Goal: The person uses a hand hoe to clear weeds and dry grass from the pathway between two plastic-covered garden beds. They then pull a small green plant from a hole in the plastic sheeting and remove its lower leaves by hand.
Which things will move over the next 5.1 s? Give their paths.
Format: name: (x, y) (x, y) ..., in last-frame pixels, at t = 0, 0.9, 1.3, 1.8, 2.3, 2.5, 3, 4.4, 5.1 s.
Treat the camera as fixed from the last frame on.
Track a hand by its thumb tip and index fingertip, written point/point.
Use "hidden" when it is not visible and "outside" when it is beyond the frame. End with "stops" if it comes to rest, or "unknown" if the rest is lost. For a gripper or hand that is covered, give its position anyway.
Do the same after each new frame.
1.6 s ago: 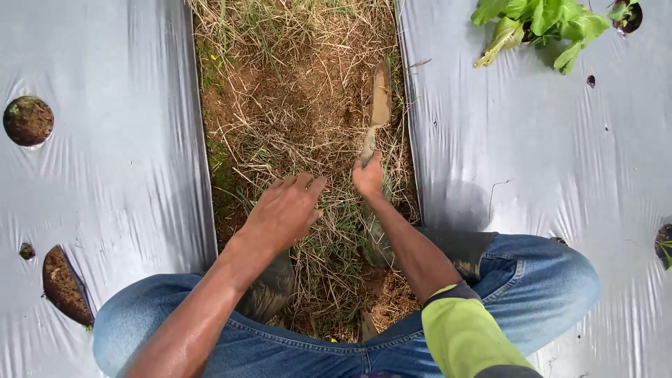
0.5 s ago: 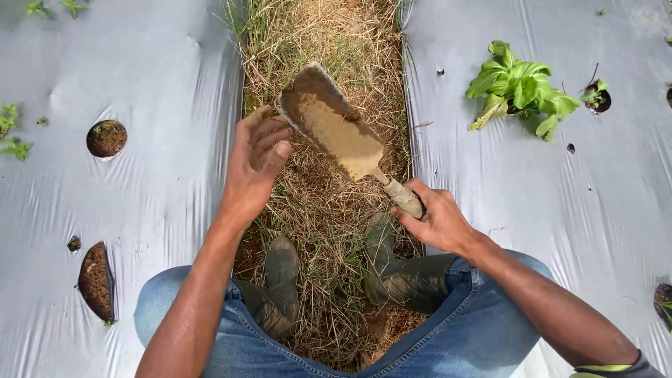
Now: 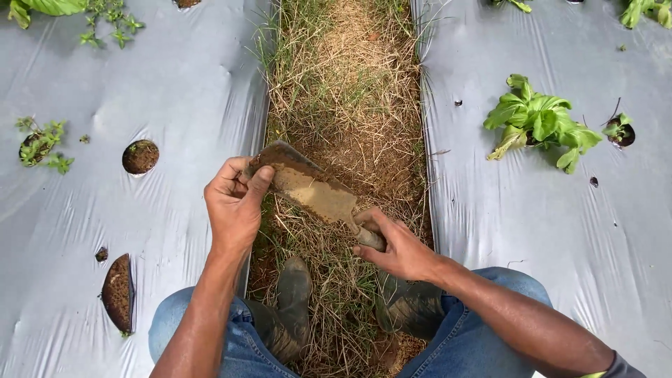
muddy hand hoe with wooden handle: (323, 201) (320, 209) (322, 208) (319, 215) (321, 216) (323, 212) (326, 218) stops
left hand: (267, 172)/(261, 165) (240, 168)/(229, 160) (216, 160)/(223, 154) (269, 175)/(244, 154) (243, 164)/(234, 163) (231, 162)/(227, 167) (320, 200)/(317, 187) (261, 161)/(246, 154) (262, 170)/(260, 162)
right hand: (360, 252)/(356, 231) (340, 253)/(348, 261) (344, 254)/(349, 261) (340, 262)/(347, 269) (340, 262)/(347, 266) (341, 258)/(347, 263) (341, 260)/(346, 265) stops

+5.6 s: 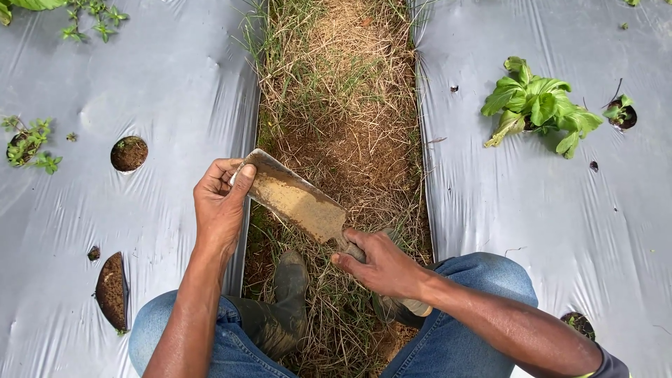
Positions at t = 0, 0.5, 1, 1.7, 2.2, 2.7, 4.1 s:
muddy hand hoe with wooden handle: (318, 215) (326, 206) (334, 200) (317, 218) (322, 215) (359, 174) (374, 166)
left hand: (249, 168)/(244, 166) (250, 170)/(247, 168) (231, 163)/(242, 163) (246, 165)/(247, 167) (247, 166)/(245, 167) (234, 167)/(233, 169) (229, 186)/(225, 163)
right hand: (338, 260)/(345, 242) (345, 251)/(351, 258) (347, 246)/(350, 250) (336, 262)/(345, 235) (338, 257)/(345, 249) (366, 218)/(364, 224) (381, 208)/(377, 208)

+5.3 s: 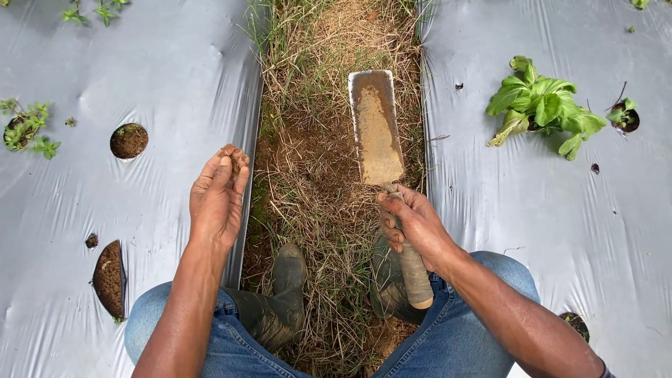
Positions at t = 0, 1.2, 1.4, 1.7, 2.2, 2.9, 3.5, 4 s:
left hand: (223, 161)/(227, 148) (208, 153)/(226, 162) (234, 176)/(226, 154) (231, 179)/(227, 152) (215, 163)/(228, 151) (195, 159)/(223, 151) (211, 160)/(230, 149) (218, 161)/(233, 150)

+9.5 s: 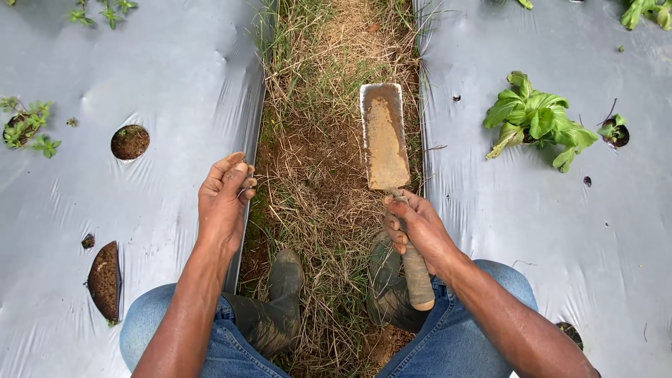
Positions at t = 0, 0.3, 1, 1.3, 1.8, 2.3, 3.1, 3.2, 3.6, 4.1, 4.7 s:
muddy hand hoe with wooden handle: (388, 168) (446, 140) (474, 136) (474, 138) (471, 139) (470, 140) (467, 140) (467, 140) (466, 139) (463, 142) (463, 145)
left hand: (241, 164)/(241, 156) (238, 162)/(245, 157) (247, 165)/(245, 161) (243, 166)/(246, 154) (245, 165)/(252, 157) (241, 164)/(246, 154) (248, 167)/(248, 160) (250, 169)/(247, 160) (254, 169)/(253, 167) (257, 170)/(256, 163) (251, 168)/(254, 163)
right hand: (391, 201)/(387, 200) (444, 172)/(443, 179) (474, 163)/(480, 175) (473, 165)/(479, 176) (473, 165)/(478, 176) (473, 166)/(477, 176) (470, 167)/(474, 176) (470, 167)/(474, 176) (468, 167)/(473, 177) stops

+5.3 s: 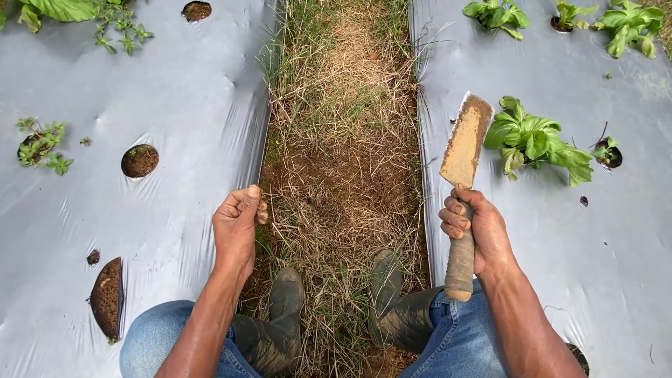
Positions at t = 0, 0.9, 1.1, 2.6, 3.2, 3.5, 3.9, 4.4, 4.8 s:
muddy hand hoe with wooden handle: (459, 167) (448, 174) (438, 177) (422, 183) (419, 184) stops
left hand: (253, 188)/(258, 196) (274, 202)/(280, 205) (283, 206)/(281, 196) (281, 210)/(286, 210) (277, 207)/(278, 195) (283, 206)/(280, 203) (279, 204)/(277, 199) (280, 204)/(278, 203) (287, 210)/(285, 200)
right hand: (460, 188)/(467, 198) (451, 196)/(459, 206) (442, 201)/(450, 210) (428, 209)/(430, 217) (422, 207)/(425, 216) (421, 209)/(425, 216) (418, 212)/(420, 218) stops

